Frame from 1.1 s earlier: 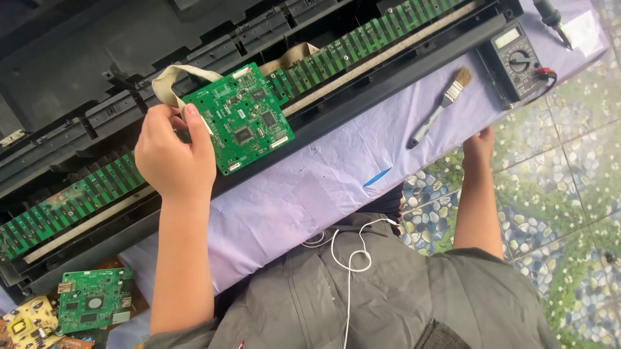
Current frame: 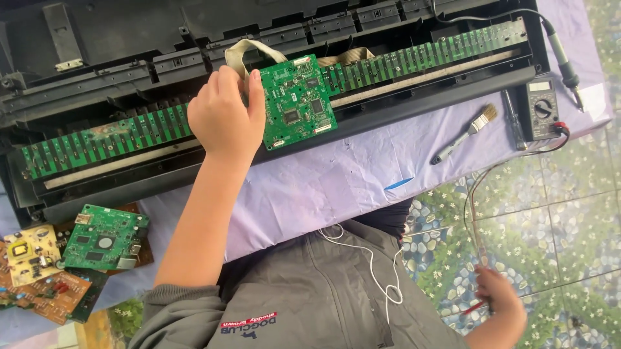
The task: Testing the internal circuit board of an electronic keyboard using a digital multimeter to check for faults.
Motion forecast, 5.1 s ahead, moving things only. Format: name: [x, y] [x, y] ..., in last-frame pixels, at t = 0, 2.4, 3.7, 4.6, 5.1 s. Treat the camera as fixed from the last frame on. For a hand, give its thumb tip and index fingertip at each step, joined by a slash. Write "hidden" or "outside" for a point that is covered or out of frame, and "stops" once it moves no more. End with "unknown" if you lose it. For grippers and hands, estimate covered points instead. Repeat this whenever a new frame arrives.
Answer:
red multimeter probe: [475, 307] outside [326, 55] [331, 56] [306, 65]
black multimeter probe: [488, 302] outside [349, 17] [355, 18] [316, 41]
left hand: [253, 71]/[240, 88] [361, 188]/[374, 156] [369, 164]/[387, 153] [330, 144]/[338, 130] [309, 95]/[301, 67]
right hand: [479, 269]/[476, 271] outside outside outside [361, 24]/outside

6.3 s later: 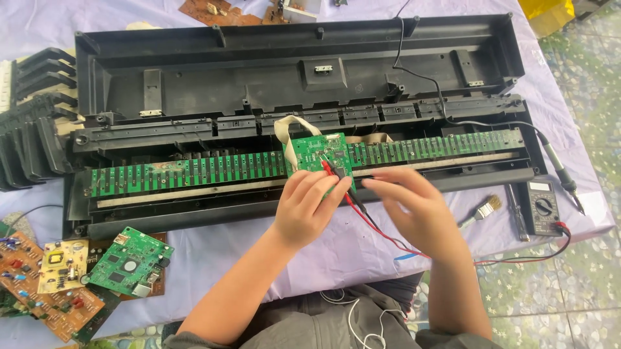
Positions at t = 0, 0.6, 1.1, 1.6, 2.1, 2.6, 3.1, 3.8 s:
red multimeter probe: [332, 174] [337, 177] [323, 228] [317, 200] [341, 164] [314, 167] [311, 161] [323, 161]
black multimeter probe: [349, 192] [358, 170] [370, 137] [440, 178] [351, 224] [346, 134] [352, 140] [362, 137]
left hand: [344, 183]/[351, 180] [345, 188]/[355, 183] [323, 246]/[326, 244] [317, 205]/[320, 197] [344, 162]/[348, 157] [321, 173]/[325, 170] [312, 177]/[318, 172] [318, 174]/[326, 169]
right hand: [383, 192]/[367, 187] [365, 180]/[362, 174] [377, 132]/[373, 129] [474, 186]/[444, 183] [339, 223]/[329, 211] [344, 135]/[337, 126] [357, 136]/[355, 133] [371, 134]/[368, 133]

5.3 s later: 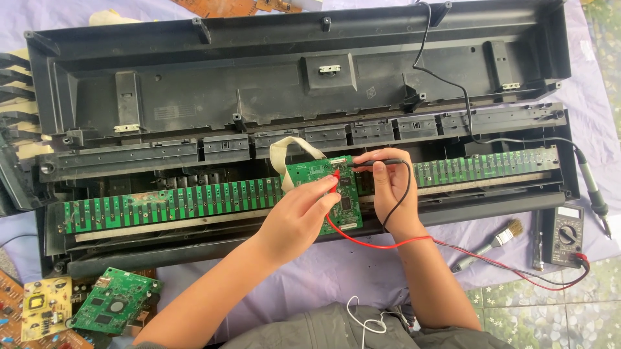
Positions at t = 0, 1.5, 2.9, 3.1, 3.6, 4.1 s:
red multimeter probe: [334, 183] [334, 184] [312, 191] [311, 196] [315, 194] [323, 181]
black multimeter probe: [374, 163] [373, 167] [337, 203] [337, 206] [359, 177] [373, 169]
left hand: [325, 198]/[339, 194] [326, 203]/[343, 196] [328, 208]/[346, 205] [330, 212]/[349, 212] [319, 208]/[334, 210] [321, 201]/[326, 208]
right hand: [382, 161]/[375, 159] [378, 166]/[371, 164] [334, 210]/[333, 207] [333, 211]/[333, 207] [373, 193]/[365, 187] [375, 169]/[371, 165]

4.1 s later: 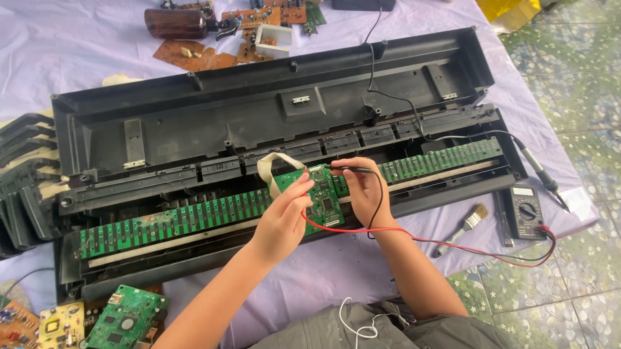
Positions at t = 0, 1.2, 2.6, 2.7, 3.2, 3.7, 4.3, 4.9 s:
red multimeter probe: [305, 182] [319, 186] stops
left hand: [305, 199]/[311, 204] [320, 207]/[328, 193] stops

